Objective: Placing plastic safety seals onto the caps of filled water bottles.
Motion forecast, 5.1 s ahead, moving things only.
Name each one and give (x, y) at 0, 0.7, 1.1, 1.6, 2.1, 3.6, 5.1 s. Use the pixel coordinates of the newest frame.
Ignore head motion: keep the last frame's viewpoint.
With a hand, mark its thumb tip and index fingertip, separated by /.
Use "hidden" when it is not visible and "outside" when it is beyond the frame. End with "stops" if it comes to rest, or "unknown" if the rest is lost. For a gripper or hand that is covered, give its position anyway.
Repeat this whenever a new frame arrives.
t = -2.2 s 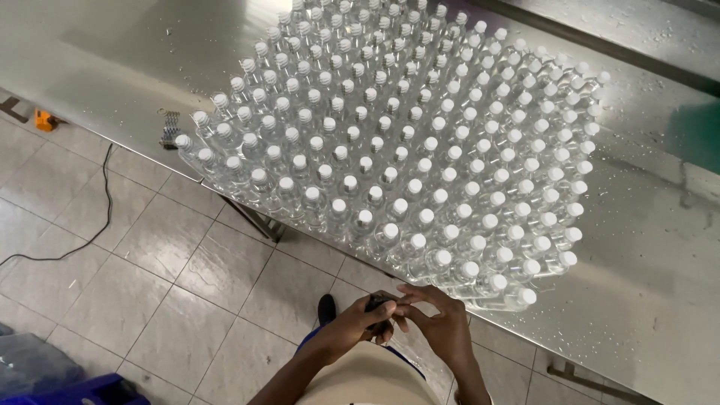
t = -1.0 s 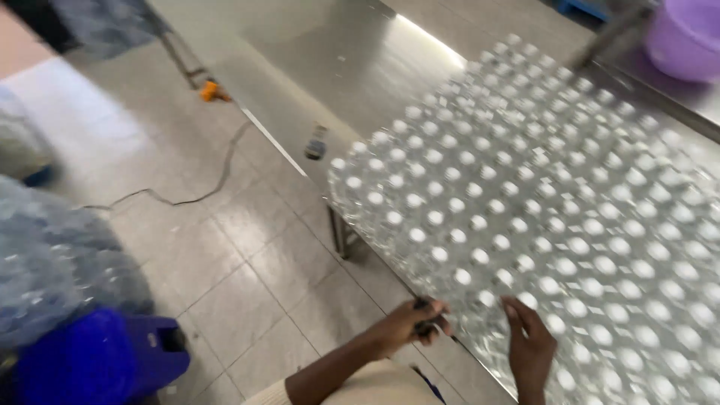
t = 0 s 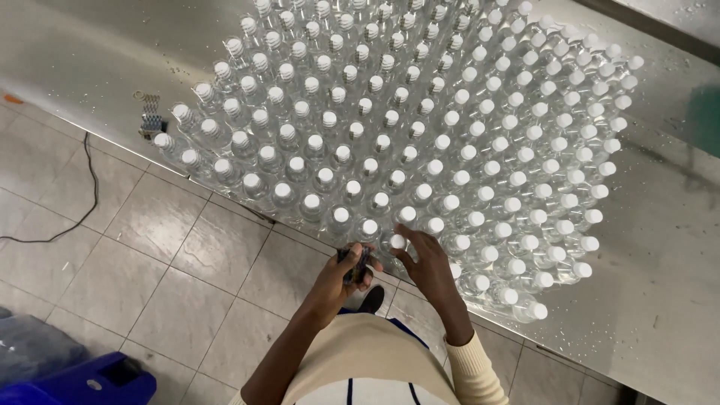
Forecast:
stack of plastic seals: (356, 266) (404, 292) (398, 286) (382, 277) (377, 278) (390, 287) (332, 273)
clear plastic seal band: hidden (418, 282) (424, 271) (427, 252) stops
left hand: (357, 246)/(374, 246) (425, 280)/(434, 289) (415, 269)/(424, 283) (392, 260)/(406, 264) (386, 260)/(400, 266) (406, 273)/(419, 277) (340, 257)/(358, 272)
right hand: (391, 252)/(396, 226) (420, 293)/(425, 273) (431, 272)/(429, 263) (433, 253)/(432, 242) (424, 260)/(428, 238) (421, 259)/(428, 234) (431, 225)/(435, 213)

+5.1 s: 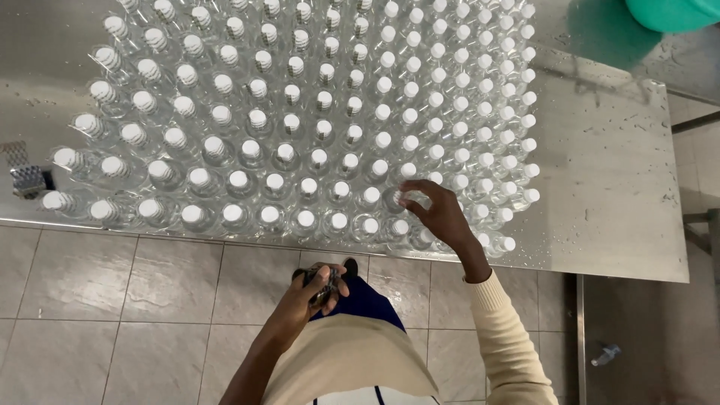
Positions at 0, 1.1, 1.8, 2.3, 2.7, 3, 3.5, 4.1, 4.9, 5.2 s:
stack of plastic seals: (323, 285) (399, 235) (328, 227) (320, 224) (352, 235) (368, 231) (358, 206) (371, 201) (388, 201) (370, 195)
clear plastic seal band: hidden (405, 230) (372, 185) (371, 193) stops
clear plastic seal band: hidden hidden hidden hidden (365, 225) (385, 217) (413, 156) (410, 162) stops
left hand: (326, 267)/(347, 273) (414, 222)/(423, 234) (328, 207)/(348, 209) (322, 204)/(343, 209) (366, 218)/(382, 233) (383, 218)/(390, 243) (365, 186)/(380, 196) (373, 181)/(392, 193) (399, 182)/(412, 202) (375, 175)/(392, 194)
right hand: (400, 203)/(400, 189) (413, 233)/(406, 224) (380, 182)/(369, 173) (375, 201)/(367, 175) (367, 237)/(361, 209) (388, 224)/(387, 207) (420, 158)/(412, 147) (413, 173)/(414, 152) (396, 200)/(386, 179) (392, 177)/(388, 163)

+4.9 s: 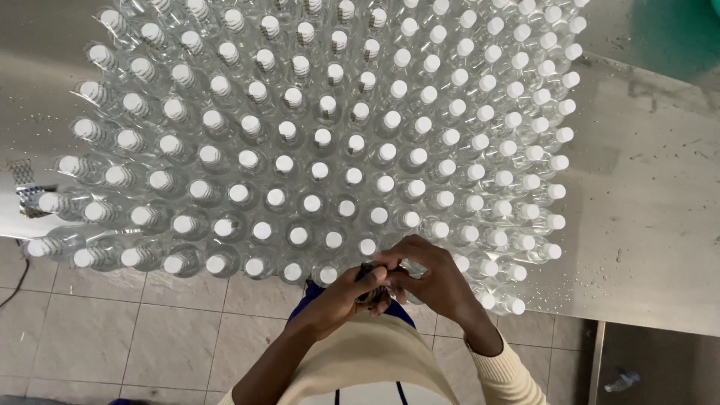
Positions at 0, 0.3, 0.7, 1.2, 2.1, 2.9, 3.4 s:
stack of plastic seals: (372, 286) (355, 274) (332, 269) (331, 268) (341, 271) (380, 284) (365, 270)
clear plastic seal band: (381, 268) (377, 252) (374, 207) (379, 213) stops
clear plastic seal band: hidden hidden hidden hidden hidden (397, 265) (409, 216)
left hand: (386, 270)/(401, 285) (361, 255)/(380, 272) (329, 249)/(359, 249) (329, 250)/(358, 249) (339, 249)/(368, 250) (396, 270)/(405, 280) (367, 250)/(390, 254)
right hand: (386, 275)/(376, 254) (383, 251)/(380, 233) (378, 207)/(372, 197) (389, 216)/(380, 205) (378, 231)/(367, 203) (402, 266)/(399, 248) (424, 222)/(415, 206)

